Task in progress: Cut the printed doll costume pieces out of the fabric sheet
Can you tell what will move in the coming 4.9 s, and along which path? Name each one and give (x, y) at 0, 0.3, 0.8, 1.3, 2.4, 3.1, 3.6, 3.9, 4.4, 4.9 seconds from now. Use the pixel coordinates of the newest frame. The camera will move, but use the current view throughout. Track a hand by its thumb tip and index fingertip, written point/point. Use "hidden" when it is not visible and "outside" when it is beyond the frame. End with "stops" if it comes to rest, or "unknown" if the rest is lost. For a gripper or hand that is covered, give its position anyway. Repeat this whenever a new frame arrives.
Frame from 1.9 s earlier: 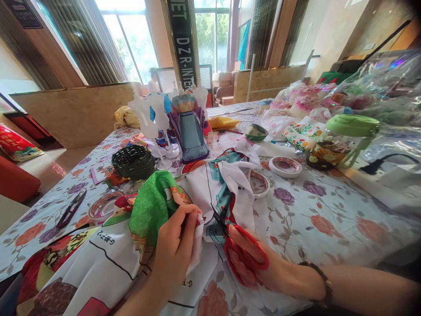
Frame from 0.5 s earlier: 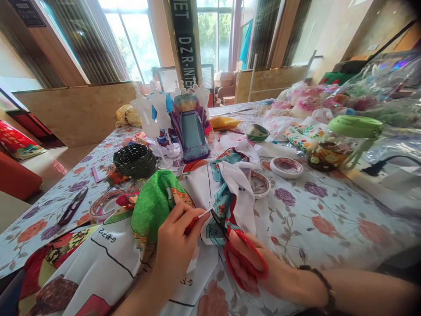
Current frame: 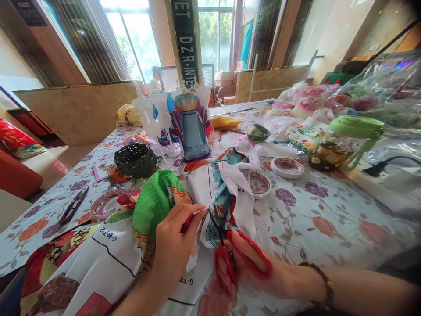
red-handled scissors: (230, 245) (230, 242) (230, 241) (233, 243) (236, 247) (234, 247) (236, 245) (237, 245) (239, 248) (236, 248)
left hand: (201, 212)/(206, 211) (208, 217)/(214, 219) (210, 220)/(215, 221) (212, 225)/(218, 224) (210, 223)/(215, 223) (208, 221)/(212, 221) (209, 223)/(214, 222) (209, 223)/(215, 222) (206, 217)/(208, 218) (206, 213)/(209, 216)
right hand: (232, 231)/(229, 279) (230, 233)/(226, 275) (230, 225)/(227, 273) (234, 225)/(235, 270) (244, 228)/(237, 279) (234, 233)/(241, 285) (235, 232)/(240, 277) (235, 232)/(236, 276) (234, 222)/(244, 272) (230, 229)/(245, 286)

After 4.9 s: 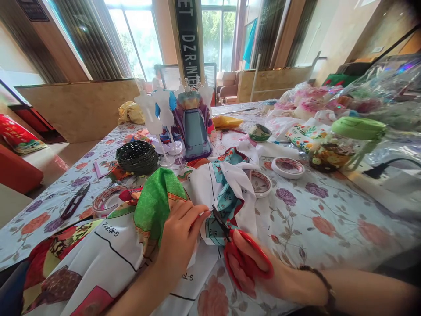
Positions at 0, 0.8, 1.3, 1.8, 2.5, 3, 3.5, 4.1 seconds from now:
left hand: (207, 210)/(210, 213) (205, 222)/(213, 213) (206, 220)/(214, 214) (204, 217)/(210, 212) (207, 221)/(215, 216) (209, 218)/(213, 214) (208, 224)/(217, 222) (210, 224)/(220, 221)
right hand: (231, 226)/(244, 282) (233, 228)/(237, 281) (232, 228)/(237, 275) (233, 227)/(243, 282) (237, 223)/(238, 277) (234, 226)/(241, 279) (236, 225)/(233, 274) (238, 225)/(238, 275)

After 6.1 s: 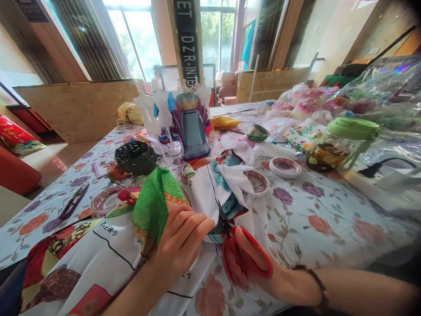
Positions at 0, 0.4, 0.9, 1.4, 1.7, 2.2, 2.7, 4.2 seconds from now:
left hand: (199, 225)/(215, 225) (200, 227)/(214, 228) (199, 227)/(214, 229) (202, 231)/(214, 234) (200, 231)/(213, 234) (200, 239)/(212, 239) (186, 217)/(196, 218) (200, 227)/(212, 215)
right hand: (237, 222)/(237, 271) (234, 225)/(237, 274) (236, 221)/(243, 274) (234, 225)/(238, 274) (232, 226)/(238, 277) (228, 230)/(236, 278) (231, 228)/(241, 274) (231, 238)/(239, 284)

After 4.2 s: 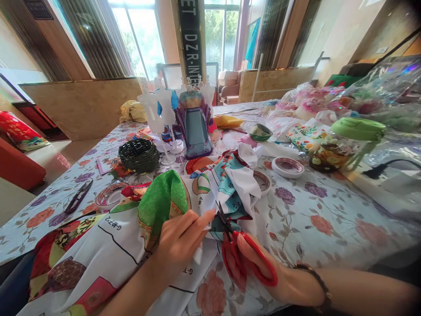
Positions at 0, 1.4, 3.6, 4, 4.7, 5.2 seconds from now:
red-handled scissors: (236, 244) (233, 242) (228, 172) (244, 153) (247, 150) (264, 180)
printed doll costume fabric sheet: (160, 227) (161, 227) (169, 227) (172, 225) (169, 223) (168, 219)
left hand: (202, 224)/(214, 212) (203, 211)/(208, 205) (194, 194)/(195, 180) (171, 166)/(177, 163) (163, 159)/(167, 149) (249, 231)/(240, 205)
right hand: (233, 235)/(240, 280) (228, 232)/(235, 274) (234, 170)/(227, 167) (247, 154)/(246, 150) (246, 152)/(247, 148) (254, 180)/(259, 180)

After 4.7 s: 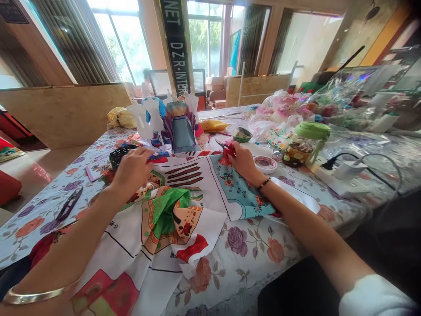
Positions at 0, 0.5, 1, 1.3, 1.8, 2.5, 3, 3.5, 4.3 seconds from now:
red-handled scissors: (228, 152) (241, 177) (248, 178) (241, 166) (241, 173) (248, 192) (255, 187) (253, 186) (255, 208)
printed doll costume fabric sheet: (161, 221) (160, 217) (154, 216) (152, 218) (153, 216) (153, 213) stops
left hand: (153, 163)/(156, 155) (232, 221)/(225, 200) (219, 209)/(221, 203) (218, 207)/(217, 200) (206, 202)/(220, 197) (220, 208)/(223, 210) (224, 214)/(229, 213) (227, 214)/(230, 213) (224, 209)/(222, 213)
right hand: (228, 154)/(228, 150) (233, 177)/(237, 177) (252, 179)/(248, 176) (243, 167)/(239, 165) (233, 170)/(238, 188) (240, 202)/(238, 195) (251, 193)/(258, 193) (247, 189)/(253, 191) (248, 202)/(270, 215)

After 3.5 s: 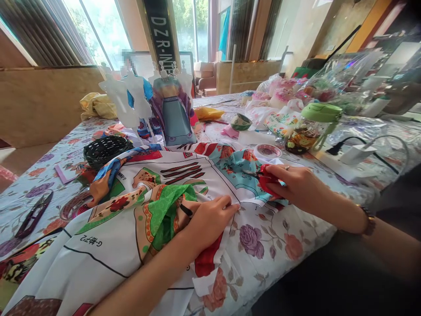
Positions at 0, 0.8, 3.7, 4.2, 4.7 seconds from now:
red-handled scissors: (266, 177) (270, 202) (268, 211) stops
left hand: (236, 211)/(238, 208) (234, 206)/(230, 210) (227, 206)/(232, 202) stops
right hand: (260, 181)/(265, 182) (262, 196)/(286, 209) (260, 207)/(278, 222) (258, 207)/(277, 224) unknown

